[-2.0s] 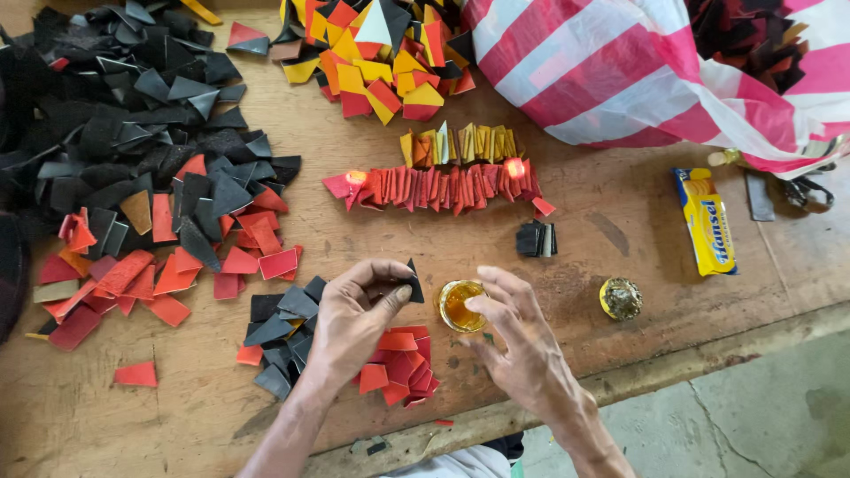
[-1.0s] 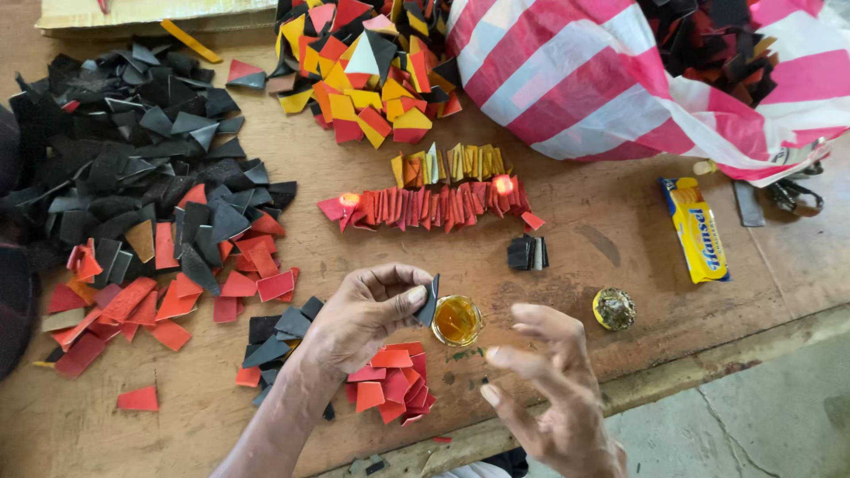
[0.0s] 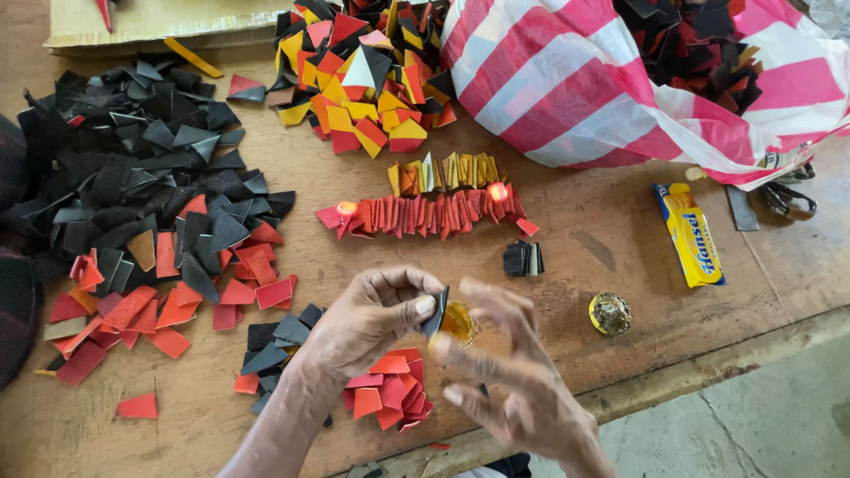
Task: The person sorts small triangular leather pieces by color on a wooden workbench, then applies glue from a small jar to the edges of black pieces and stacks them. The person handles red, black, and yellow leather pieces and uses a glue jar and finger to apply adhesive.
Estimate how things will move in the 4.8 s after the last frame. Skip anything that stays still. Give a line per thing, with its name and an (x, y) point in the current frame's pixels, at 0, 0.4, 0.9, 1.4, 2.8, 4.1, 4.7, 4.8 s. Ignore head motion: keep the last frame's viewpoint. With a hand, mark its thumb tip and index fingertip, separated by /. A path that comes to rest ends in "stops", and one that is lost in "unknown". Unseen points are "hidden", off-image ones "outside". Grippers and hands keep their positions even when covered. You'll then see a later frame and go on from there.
black leather piece: (436, 311) (428, 289) (443, 301) (444, 296) (506, 260) stops
left hand: (427, 301)/(437, 288) (419, 285)/(425, 270) (434, 297)/(437, 282) (432, 294)/(436, 279) (488, 267)/(497, 260) (489, 271)/(508, 262) (474, 275)/(486, 269) (475, 276)/(488, 269)
right hand: (445, 397)/(443, 350) (459, 383)/(477, 313) (449, 359)/(470, 286) (455, 334)/(457, 295) (421, 377)/(498, 304) (491, 402)/(532, 305) (524, 276)/(555, 234) (523, 276)/(554, 233)

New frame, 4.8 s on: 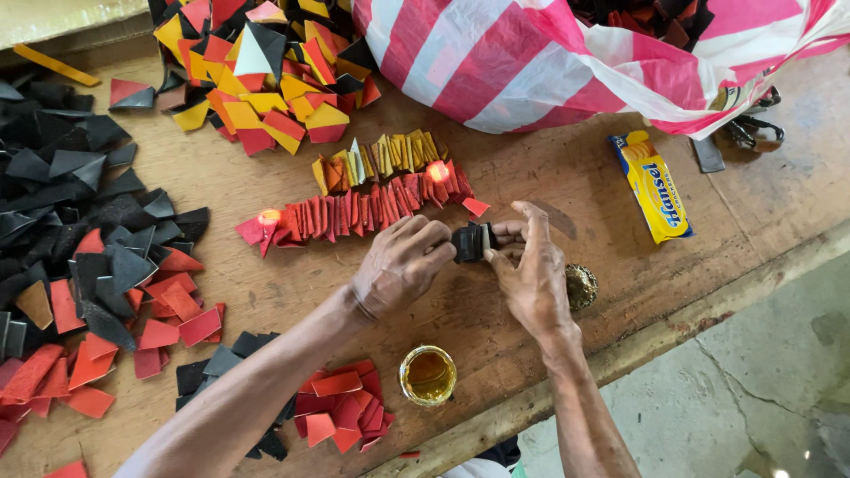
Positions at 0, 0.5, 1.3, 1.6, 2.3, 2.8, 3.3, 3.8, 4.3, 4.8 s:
black leather piece: hidden hidden (290, 342) (290, 342) (290, 342) (334, 315) (348, 328) (379, 315) (396, 334) (397, 341)
small pile of black leather pieces: (226, 382) (226, 382) (253, 393) (267, 383) (300, 350) (303, 349) (259, 356) stops
small pile of red leather pieces: (341, 405) (341, 405) (346, 407) (351, 395) (362, 411) stops
left hand: (437, 260)/(449, 252) (442, 268)/(459, 251) (291, 420)/(210, 373) (320, 415)/(241, 363) (342, 384)/(301, 321) (336, 350)/(342, 328) (355, 334)/(351, 296) (376, 321)/(375, 282) (387, 328)/(404, 296) (386, 331)/(406, 300)
right hand: (490, 251)/(515, 202) (494, 248)/(517, 200) (352, 440)/(358, 354) (344, 410)/(348, 337) (373, 471)/(388, 387) (482, 389)/(463, 306) (454, 414)/(445, 350) (468, 396)/(452, 354) (442, 422)/(432, 324) (429, 424)/(416, 330)

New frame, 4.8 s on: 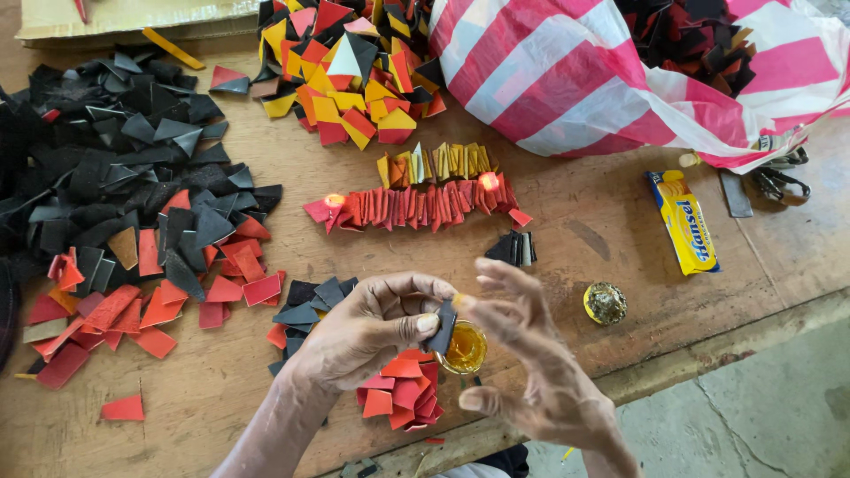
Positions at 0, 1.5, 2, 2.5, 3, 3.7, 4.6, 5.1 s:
black leather piece: (441, 327) (441, 293) (490, 256) (489, 257) (495, 248) stops
black leather piece: hidden hidden hidden hidden hidden (377, 291) (434, 282) (443, 307)
left hand: (426, 320)/(445, 295) (429, 292)/(434, 267) (466, 278)/(478, 267) (463, 290)/(483, 272) (363, 261)/(389, 236) (373, 300)/(378, 280) (427, 282)/(429, 247) (434, 298)/(427, 261)
right hand: (464, 407)/(463, 317) (455, 360)/(455, 317) (528, 313)/(548, 269) (523, 318)/(543, 274) (515, 335)/(534, 281) (490, 354)/(497, 296) (461, 368)/(478, 283) (470, 352)/(477, 291)

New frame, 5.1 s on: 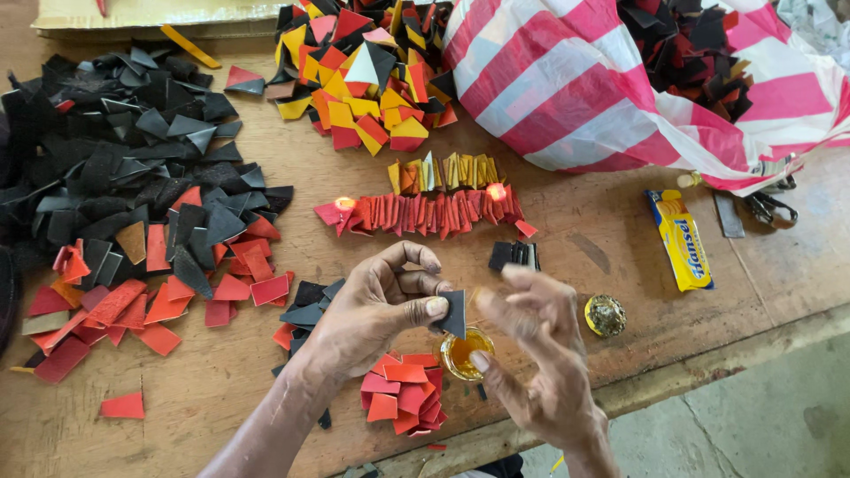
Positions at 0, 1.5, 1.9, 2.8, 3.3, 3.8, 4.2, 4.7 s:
black leather piece: (452, 313) (453, 300) (435, 279) (490, 261) (495, 265) (495, 256) stops
black leather piece: hidden hidden hidden (375, 278) (375, 278) (387, 270) (402, 284) (392, 269)
left hand: (440, 304)/(433, 267) (436, 299)/(443, 278) (421, 284)/(427, 263) (462, 281)/(475, 272) (461, 295)/(483, 277) (392, 273)/(389, 257) (396, 295)/(400, 267) (385, 277)/(391, 258)
right hand: (473, 359)/(484, 299) (480, 303)/(468, 260) (463, 346)/(458, 314) (526, 349)/(524, 321) (530, 350)/(534, 319) (501, 410)/(496, 338) (479, 404)/(469, 355) (501, 415)/(492, 371)

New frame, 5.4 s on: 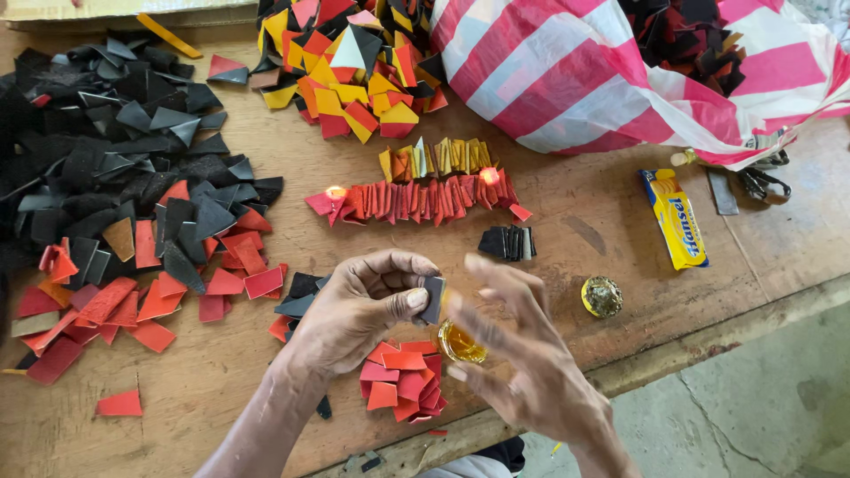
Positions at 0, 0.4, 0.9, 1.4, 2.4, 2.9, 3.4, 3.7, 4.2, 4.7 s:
black leather piece: (429, 300) (426, 296) (429, 297) (430, 283) (434, 287) (480, 248) (482, 245) (489, 240) stops
left hand: (420, 296)/(429, 273) (418, 292)/(424, 268) (421, 296)/(423, 267) (418, 276)/(423, 251) (420, 278)/(425, 256) (458, 266)/(470, 258) (453, 275)/(471, 263) (447, 265)/(468, 257) (338, 257)/(351, 239) (347, 294)/(338, 265)
right hand: (450, 374)/(447, 309) (446, 377)/(435, 339) (454, 371)/(447, 341) (456, 352)/(464, 291) (464, 344)/(449, 305) (535, 339)/(531, 313) (531, 343)/(530, 317) (489, 412)/(478, 351) (470, 383)/(459, 335) (500, 393)/(493, 355)

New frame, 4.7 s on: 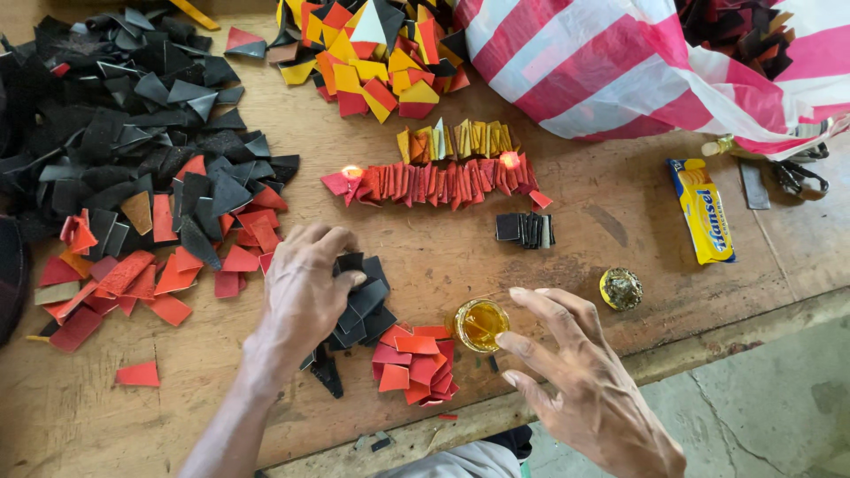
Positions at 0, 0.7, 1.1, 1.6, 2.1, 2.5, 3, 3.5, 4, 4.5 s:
black leather piece: (349, 264) (436, 301) (441, 305) (442, 306) (455, 265) (455, 269) (456, 283) (475, 248) (496, 235) (501, 229)
left hand: (360, 276)/(352, 247) (426, 294)/(426, 263) (432, 295)/(431, 262) (433, 289)/(438, 249) (438, 265)/(445, 241) (440, 264)/(452, 245) (440, 273)/(458, 257) (450, 262)/(463, 249) (472, 252)/(486, 243) (458, 238)/(482, 227)
right hand: (511, 381)/(505, 343) (453, 381)/(462, 287) (459, 358)/(468, 285) (457, 351)/(454, 296) (460, 342)/(475, 270) (471, 317)/(470, 274) (481, 313)/(474, 275) (521, 327)/(516, 301) (536, 338)/(535, 306) (492, 397)/(485, 334)

